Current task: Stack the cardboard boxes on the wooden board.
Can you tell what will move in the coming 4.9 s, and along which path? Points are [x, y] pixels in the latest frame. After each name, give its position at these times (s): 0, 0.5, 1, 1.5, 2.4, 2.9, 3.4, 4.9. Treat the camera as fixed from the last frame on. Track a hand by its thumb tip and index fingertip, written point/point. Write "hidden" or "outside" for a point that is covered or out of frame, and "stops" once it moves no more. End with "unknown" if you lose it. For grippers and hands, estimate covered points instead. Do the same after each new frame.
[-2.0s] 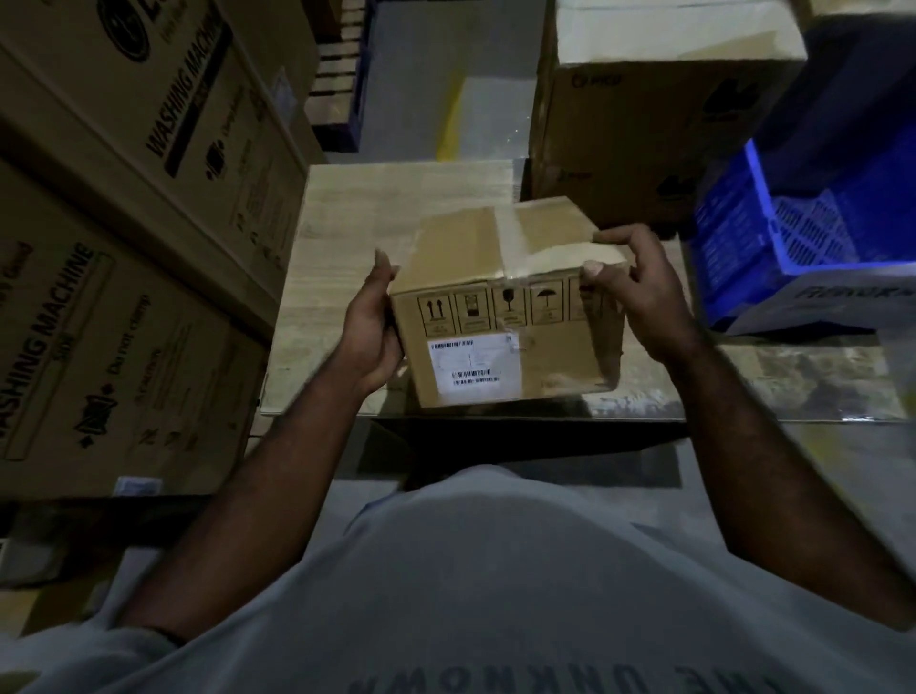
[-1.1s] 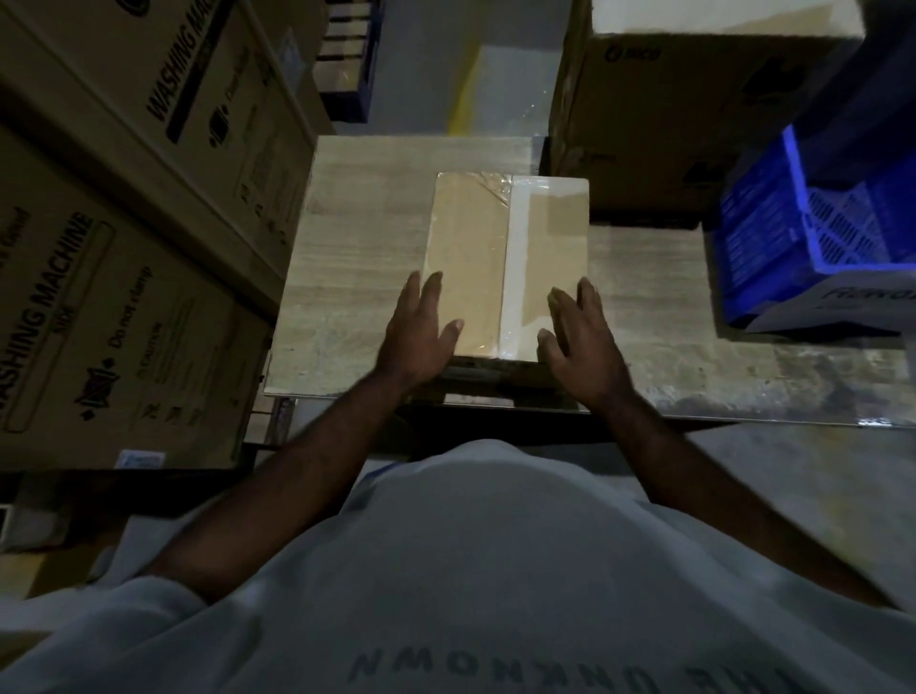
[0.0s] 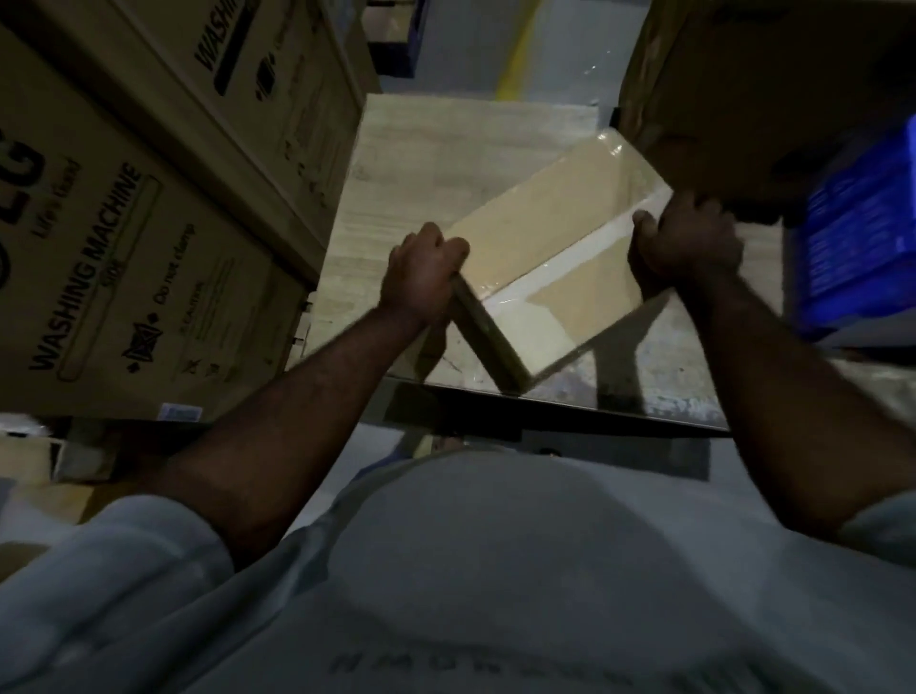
small taped PICO cardboard box: [551, 260] [566, 283] [565, 285] [565, 285] [565, 285] [567, 288] [559, 294] [556, 267]
left hand: [444, 279]/[455, 263] [511, 279]/[498, 238] [530, 318]/[504, 260] [531, 282]/[506, 233] [513, 289]/[496, 242] [482, 336]/[464, 282] [455, 235]/[410, 185] [540, 313]/[476, 231]
right hand: [640, 214]/[684, 205] [652, 290]/[686, 264] [614, 324]/[647, 291] [617, 284]/[660, 246] [619, 291]/[657, 252] [622, 371]/[659, 314] [697, 246]/[714, 212] [592, 307]/[639, 260]

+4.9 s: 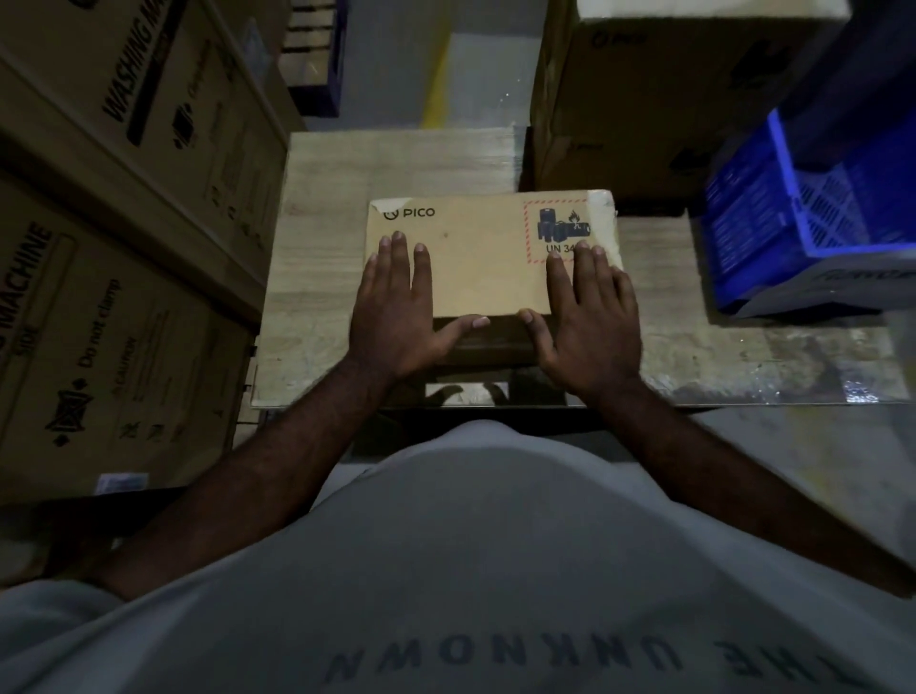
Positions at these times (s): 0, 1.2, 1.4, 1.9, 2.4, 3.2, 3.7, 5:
left hand: [482, 317]/[412, 247] [449, 255]/[422, 236] [422, 303]/[373, 268] [435, 353]/[392, 319] [438, 295]/[389, 267] [475, 327]/[426, 276] [462, 279]/[420, 235] [437, 393]/[382, 311]
right hand: [529, 304]/[565, 256] [558, 229]/[575, 199] [612, 263]/[633, 232] [578, 315]/[596, 302] [592, 267]/[604, 235] [529, 320]/[555, 284] [528, 276]/[558, 238] [541, 380]/[590, 304]

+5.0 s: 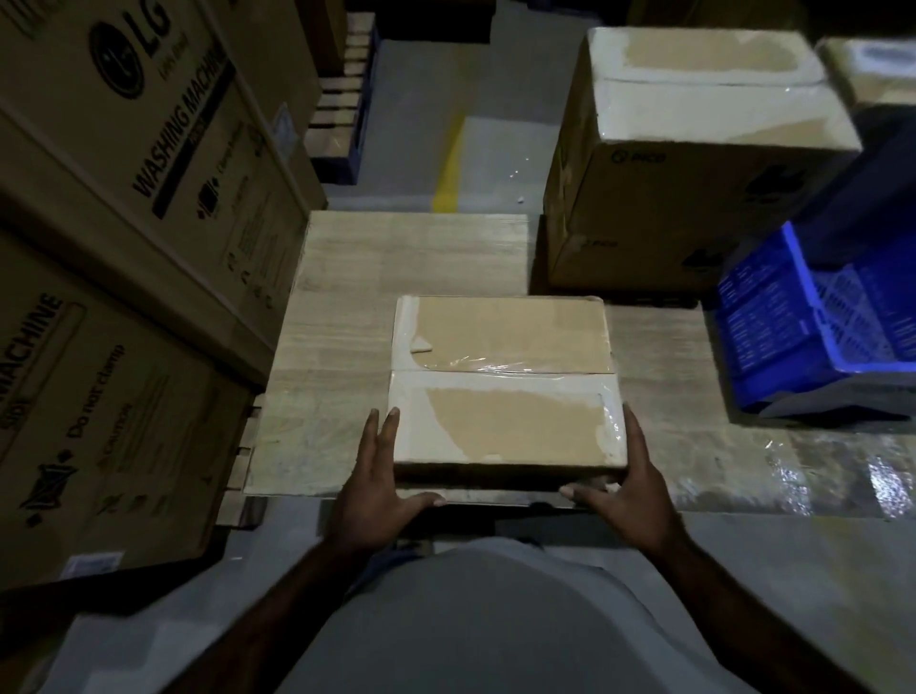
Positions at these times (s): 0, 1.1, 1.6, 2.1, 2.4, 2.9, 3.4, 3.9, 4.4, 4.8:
small taped PICO cardboard box: [505, 386] [521, 357] [521, 356] [511, 355] [506, 353] [506, 353] [514, 342] [573, 352] [630, 346] [566, 320]
left hand: [446, 500]/[392, 408] [478, 432]/[427, 374] [645, 504]/[638, 385] [523, 304]/[499, 250] [486, 313]/[444, 256] [501, 288]/[463, 239] [501, 272]/[479, 224] [522, 198]/[506, 228] [484, 329]/[488, 349] [457, 302]/[422, 314]
right hand: [559, 492]/[610, 408] [570, 457]/[580, 432] unknown

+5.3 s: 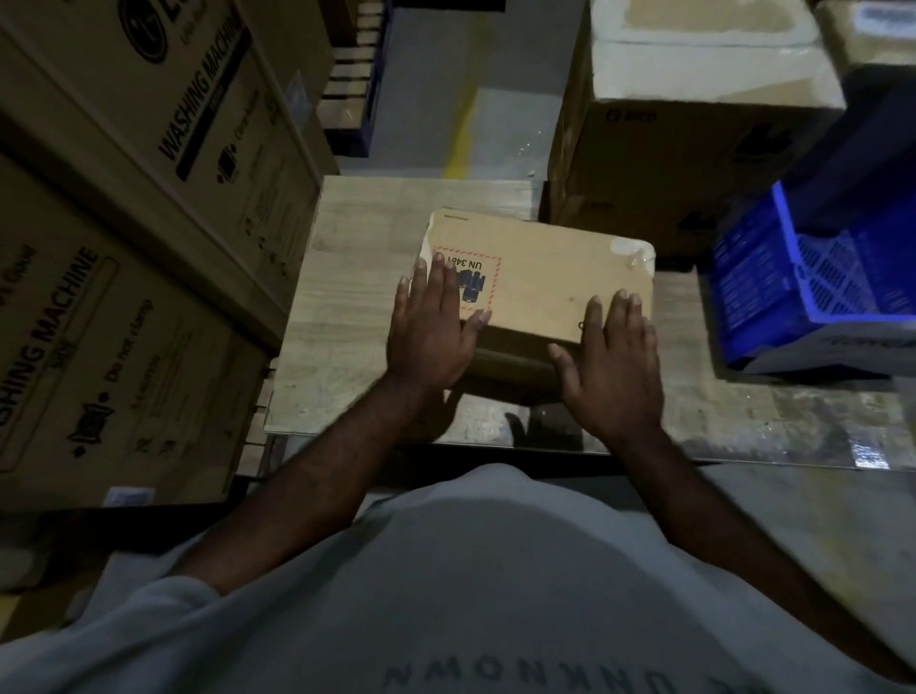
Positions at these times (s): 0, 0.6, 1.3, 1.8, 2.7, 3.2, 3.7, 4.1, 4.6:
small taped PICO cardboard box: [532, 298] [532, 298] [525, 295] [484, 268] [555, 296] [555, 296] [555, 296] [555, 296] [567, 291]
left hand: [482, 308]/[445, 261] [503, 281]/[480, 238] [445, 285]/[417, 277] [537, 329]/[529, 220] [531, 354]/[515, 253] [562, 341]/[514, 250] [546, 238]/[514, 193] [495, 208]/[468, 193] [500, 221]/[514, 226]
right hand: [560, 342]/[603, 299] [566, 281]/[622, 239] [577, 300]/[631, 272] [595, 305]/[574, 312] [572, 351]/[627, 279] [575, 344]/[619, 280] [591, 252]/[629, 206] [589, 254]/[624, 210] [630, 269]/[647, 243]

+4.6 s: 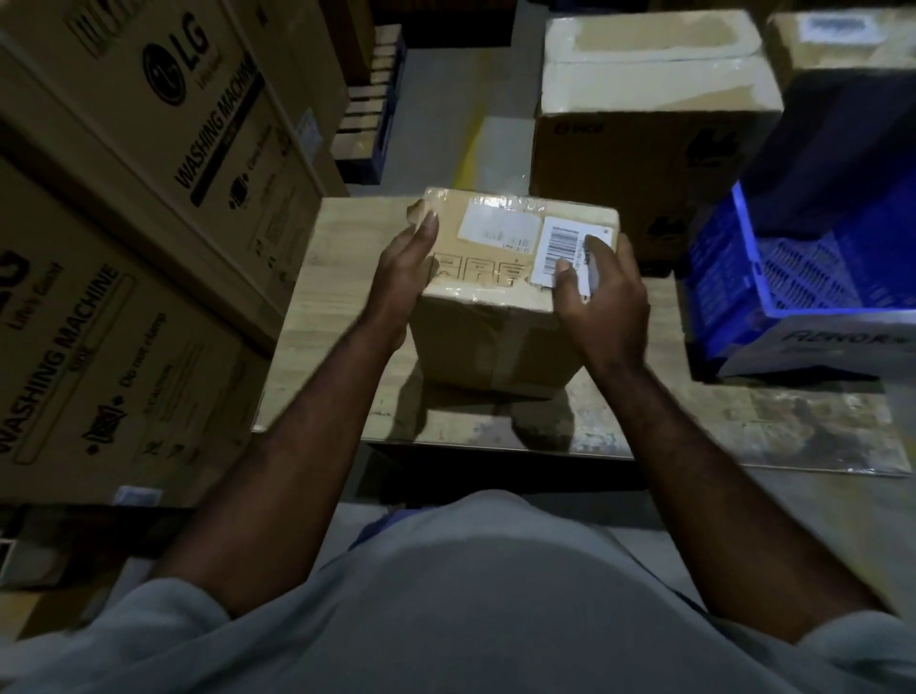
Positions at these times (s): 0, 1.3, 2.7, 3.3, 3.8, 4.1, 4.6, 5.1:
small taped PICO cardboard box: [508, 286] [490, 327] [483, 324] [471, 310] [414, 297] [424, 283] [514, 284] [512, 286]
left hand: [434, 221]/[453, 226] [489, 380]/[449, 296] [569, 397]/[554, 302] [534, 356]/[527, 263] [425, 322]/[380, 262] [414, 325]/[360, 262] [458, 312]/[439, 290] [454, 272]/[422, 268]
right hand: [561, 263]/[582, 240] [533, 386]/[543, 320] [598, 297]/[616, 272] [616, 338]/[623, 317] [539, 292]/[525, 300] [526, 275]/[524, 279] [581, 269]/[611, 262] [614, 272]/[608, 308]

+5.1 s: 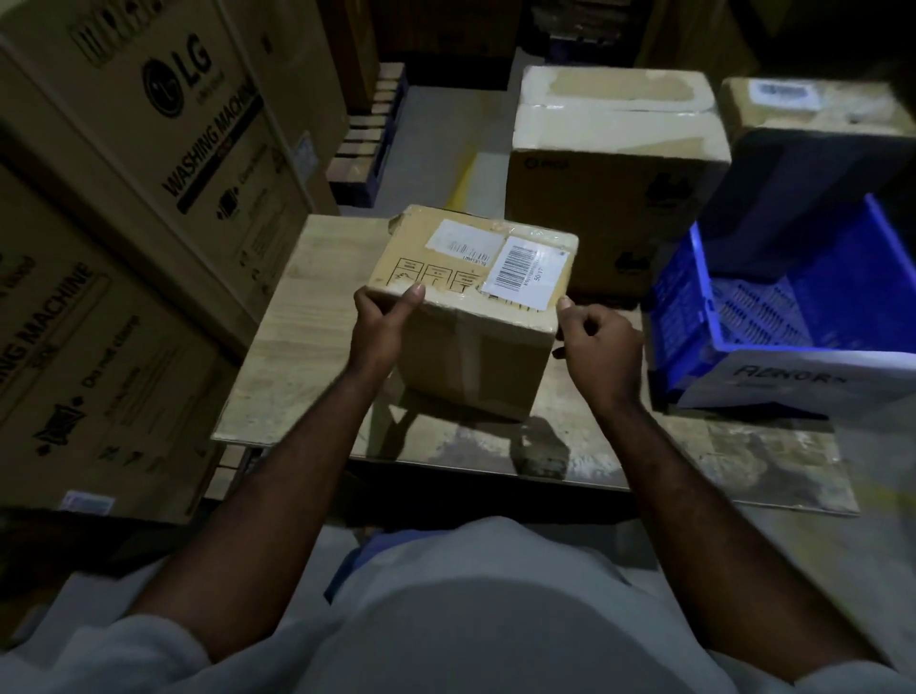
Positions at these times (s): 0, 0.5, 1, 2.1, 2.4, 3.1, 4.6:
small taped PICO cardboard box: [474, 305] [473, 308] [471, 320] hidden hidden outside [835, 224]
right hand: [567, 295]/[563, 331] [545, 264]/[565, 242] [544, 319]/[552, 303] unknown

